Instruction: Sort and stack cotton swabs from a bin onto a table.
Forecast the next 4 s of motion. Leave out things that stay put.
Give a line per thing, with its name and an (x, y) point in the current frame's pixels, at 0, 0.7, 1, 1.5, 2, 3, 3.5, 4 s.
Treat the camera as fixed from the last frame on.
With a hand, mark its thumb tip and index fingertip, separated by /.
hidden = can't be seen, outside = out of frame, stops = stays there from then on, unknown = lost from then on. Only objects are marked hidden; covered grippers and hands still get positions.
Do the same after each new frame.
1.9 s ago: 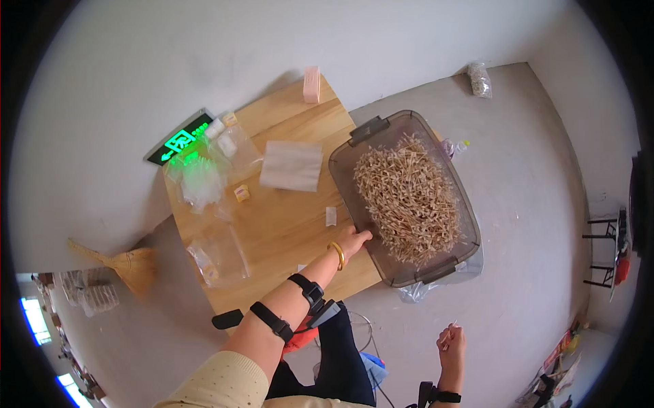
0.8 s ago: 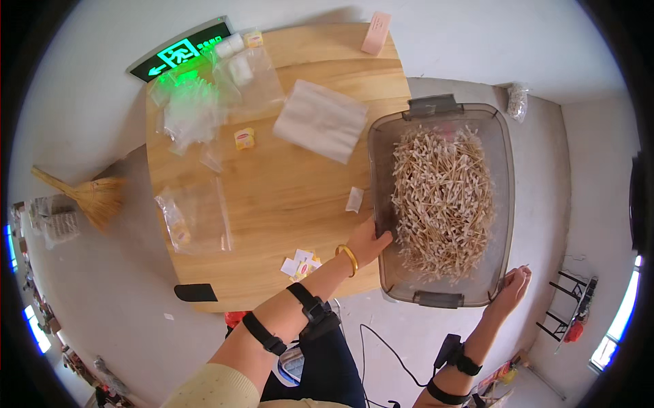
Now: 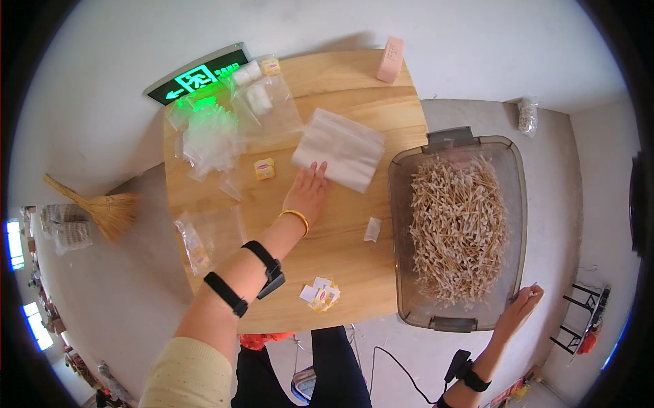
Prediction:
gray translucent plastic bin: (458, 231) (457, 231) (454, 231) (443, 220) (435, 179) (436, 172) stops
stack of flat clear plastic bags: (339, 149) (222, 148) (225, 154) stops
small white packet: (372, 230) (372, 230) (374, 223) (270, 227) stops
small bunch of cotton swabs: (533, 290) (533, 291) (533, 290) (512, 300) (479, 255) (391, 374) (362, 367) (331, 356)
left hand: (319, 199)/(326, 175) (230, 210)/(225, 182) (365, 265)/(382, 240) (375, 285)/(366, 254) (317, 317)/(316, 303) outside outside outside/(238, 405)
right hand: (528, 288)/(527, 288) (528, 289)/(526, 290) (528, 289)/(527, 289) (509, 292)/(509, 292) (470, 250)/(471, 252) (390, 375)/(392, 374) (516, 353)/(522, 349) (330, 354)/(332, 353)

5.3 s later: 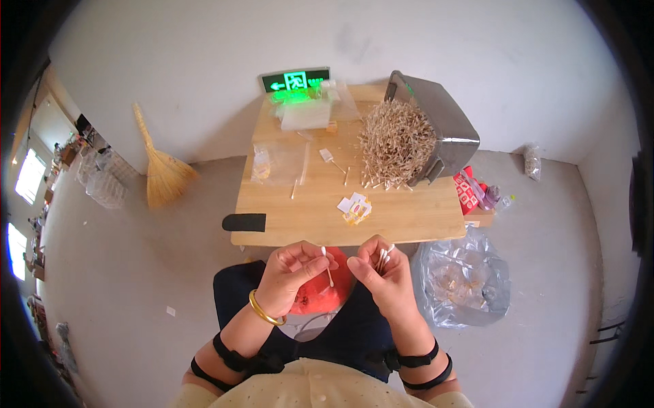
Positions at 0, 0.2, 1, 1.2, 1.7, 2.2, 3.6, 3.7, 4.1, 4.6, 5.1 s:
small bunch of cotton swabs: (384, 256) (364, 245) (350, 260) (340, 261) (365, 258) (343, 258) (326, 251) (326, 251) (317, 245) (323, 238) (329, 247)
single cotton swab: (328, 266) (321, 258) (305, 239) (305, 237) (297, 278) hidden hidden hidden hidden hidden hidden
left hand: (324, 262)/(323, 261) (319, 257)/(321, 253) (300, 233)/(301, 232) (301, 231)/(302, 232) (304, 274)/(302, 274) (279, 269)/(276, 270) (321, 272)/(318, 274) (322, 272)/(318, 274) (309, 263)/(306, 261) (312, 250)/(318, 257) (310, 252)/(306, 249)
right hand: (347, 261)/(359, 262) (332, 254)/(344, 251) (320, 270)/(331, 265) (319, 270)/(323, 259) (349, 259)/(348, 261) (334, 263)/(333, 271) (333, 246)/(314, 247) (320, 252)/(308, 250) (339, 240)/(318, 236) (375, 220)/(330, 210) (332, 251)/(329, 240)

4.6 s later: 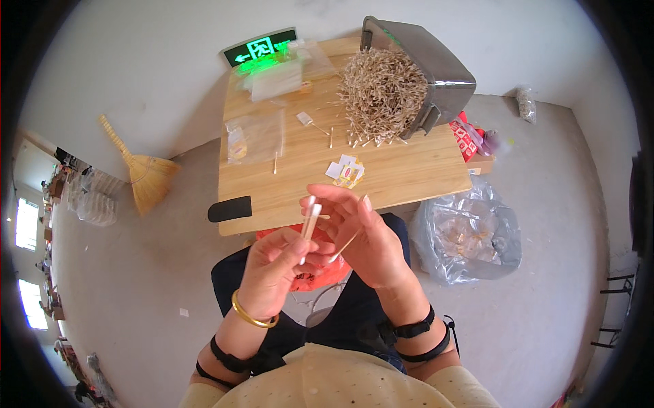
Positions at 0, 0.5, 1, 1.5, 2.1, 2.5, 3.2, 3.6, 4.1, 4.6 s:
small bunch of cotton swabs: (310, 224) (318, 233) (304, 229) (286, 229) (289, 220) (284, 221) (289, 207) (315, 166) stops
left hand: (299, 239)/(308, 245) (299, 239)/(293, 237) (305, 250)/(285, 203) (287, 225)/(318, 219) (300, 236)/(320, 237) (292, 228)/(312, 230) (296, 209)/(310, 212) (285, 198)/(285, 191) (283, 281)/(285, 276) (300, 216)/(296, 199)
right hand: (370, 194)/(312, 187) (323, 238)/(317, 223) (328, 231)/(333, 226) (316, 248)/(331, 233) (299, 223)/(297, 211) (303, 214)/(306, 214) (361, 191)/(358, 197) (346, 224)/(347, 227) (297, 252)/(304, 250) (362, 194)/(366, 178)

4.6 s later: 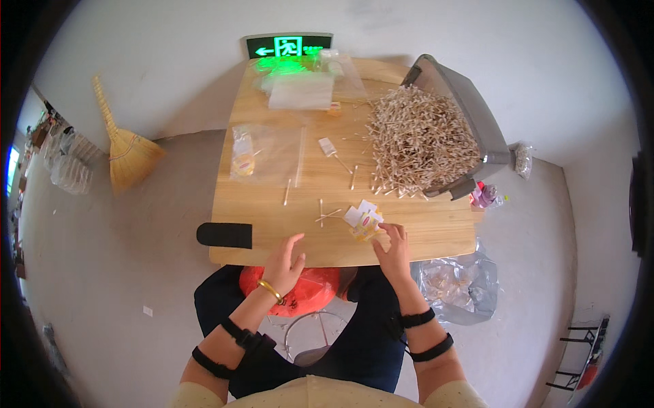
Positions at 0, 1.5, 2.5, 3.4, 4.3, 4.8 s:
small white packet: (327, 147) (327, 147) (328, 146) (307, 147) stops
pile of yellow and white paper labels: (364, 219) (275, 214) (279, 214) (266, 199) (267, 193) (267, 193)
small bunch of cotton swabs: (325, 214) (325, 214) (325, 214) (325, 214) (347, 201) (345, 203)
left hand: (304, 256)/(302, 236) (267, 204)/(266, 181) (266, 199)/(265, 186) (295, 242)/(290, 209) (331, 241)/(317, 207) (335, 215)/(331, 207)
right hand: (372, 242)/(379, 226) (281, 216)/(277, 198) (336, 165)/(336, 151) (372, 183)/(375, 186) (334, 217)/(338, 203) (345, 170)/(352, 162)

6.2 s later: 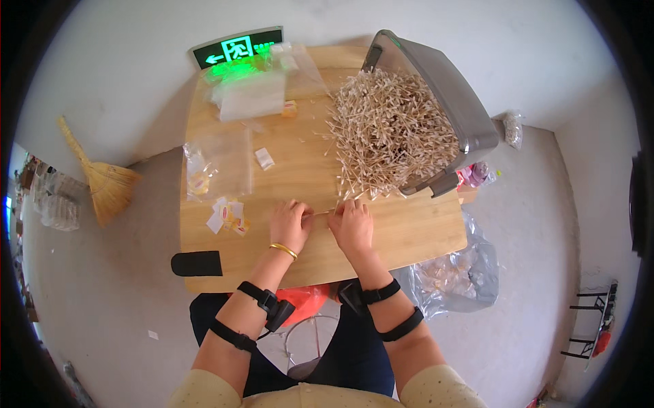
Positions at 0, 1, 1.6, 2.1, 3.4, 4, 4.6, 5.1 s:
small bunch of cotton swabs: (320, 213) (306, 228) (304, 229) (311, 231) (305, 224) (303, 221) (303, 220) (307, 218)
right hand: (336, 214)/(343, 212) (325, 229)/(322, 222) (310, 227)/(306, 222) (345, 189)/(352, 175) (311, 209)/(311, 194) (348, 221)/(350, 218) (316, 206)/(316, 203) (325, 222)/(324, 219)

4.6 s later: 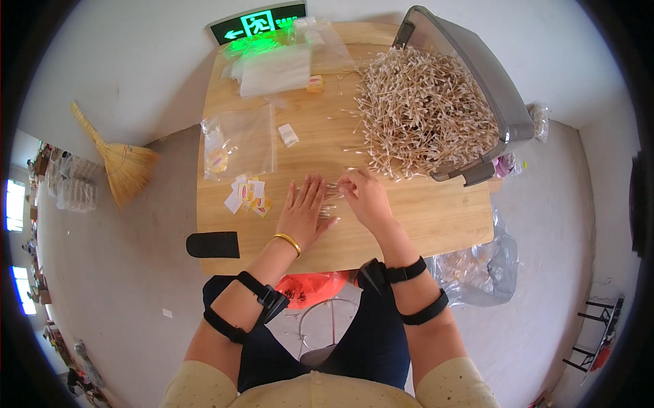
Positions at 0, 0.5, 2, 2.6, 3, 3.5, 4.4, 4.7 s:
right hand: (342, 188)/(343, 185) (350, 205)/(350, 201) (342, 199)/(349, 195) (346, 187)/(348, 185) (355, 192)/(355, 186) (334, 182)/(331, 167) (366, 207)/(357, 190) (367, 216)/(360, 201)

